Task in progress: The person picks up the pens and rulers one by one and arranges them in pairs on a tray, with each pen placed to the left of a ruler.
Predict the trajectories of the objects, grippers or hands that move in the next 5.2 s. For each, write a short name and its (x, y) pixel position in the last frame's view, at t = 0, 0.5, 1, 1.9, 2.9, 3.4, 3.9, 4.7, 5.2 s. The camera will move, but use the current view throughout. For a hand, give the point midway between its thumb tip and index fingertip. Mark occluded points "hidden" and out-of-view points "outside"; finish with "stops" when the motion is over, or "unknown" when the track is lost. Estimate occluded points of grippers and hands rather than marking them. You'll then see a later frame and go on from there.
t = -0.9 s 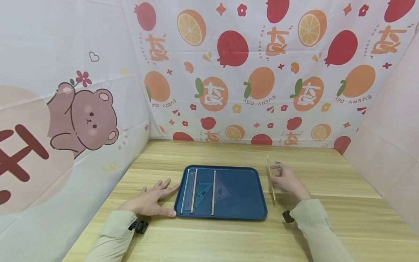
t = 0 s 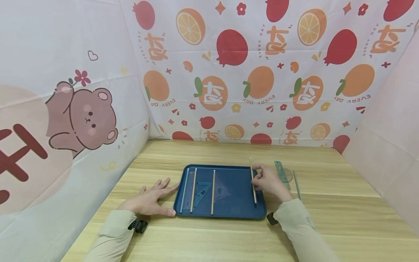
wooden pencil: (253, 181) (244, 185) (237, 187) (232, 191) stops
right hand: (242, 175) (233, 179) (225, 182) (220, 186) (219, 186) (220, 186) (222, 185) (244, 168) (253, 163)

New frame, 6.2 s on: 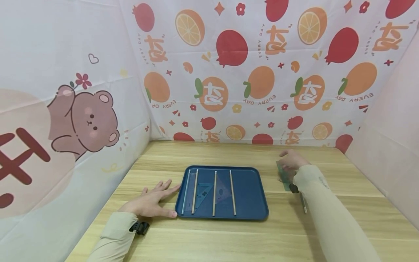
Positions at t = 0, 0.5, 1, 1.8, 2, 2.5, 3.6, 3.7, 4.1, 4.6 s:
green transparent straight ruler: (284, 178) (284, 178) (284, 176) (282, 176) (280, 176) (278, 174) (280, 175) (280, 174) (276, 175) (270, 175)
right hand: (269, 160) (276, 164) (275, 168) (272, 173) (271, 173) (269, 173) (270, 166) (270, 166) (266, 166) (260, 166)

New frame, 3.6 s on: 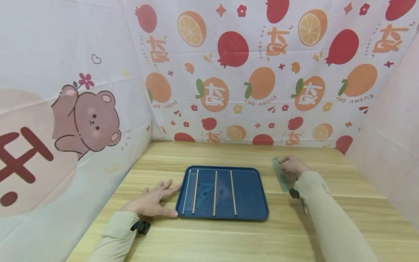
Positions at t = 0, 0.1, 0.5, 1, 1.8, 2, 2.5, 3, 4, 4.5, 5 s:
green transparent straight ruler: (280, 175) (280, 174) (276, 175) (271, 175) (259, 179) (257, 181) (250, 185) (247, 188) (240, 191) stops
right hand: (270, 167) (270, 166) (266, 166) (260, 166) (248, 169) (246, 170) (240, 173) (236, 177) (231, 181) stops

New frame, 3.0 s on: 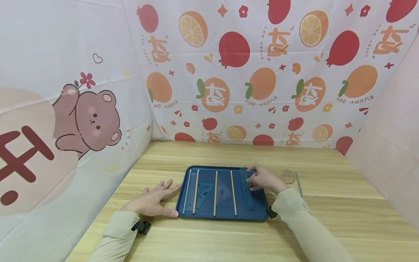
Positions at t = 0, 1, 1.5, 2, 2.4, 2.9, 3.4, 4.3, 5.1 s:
green transparent straight ruler: (247, 188) (240, 191) stops
right hand: (236, 177) (231, 181) (230, 181) (229, 183) (229, 184) (231, 184) (239, 180) (260, 178) (282, 179)

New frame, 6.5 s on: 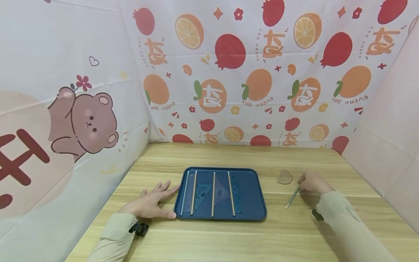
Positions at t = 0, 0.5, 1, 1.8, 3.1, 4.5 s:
teal pencil: (295, 194) (293, 193) (286, 191) (286, 185) (277, 184) (250, 187)
right hand: (291, 187) (289, 192) (288, 194) (287, 194) (267, 186) (240, 187)

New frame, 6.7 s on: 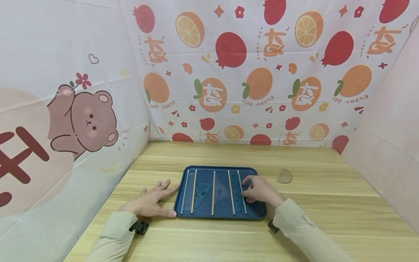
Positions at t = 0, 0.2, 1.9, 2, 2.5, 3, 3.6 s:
right hand: (232, 191) (233, 190) (271, 170) (273, 170) (276, 171) (275, 174) (274, 175)

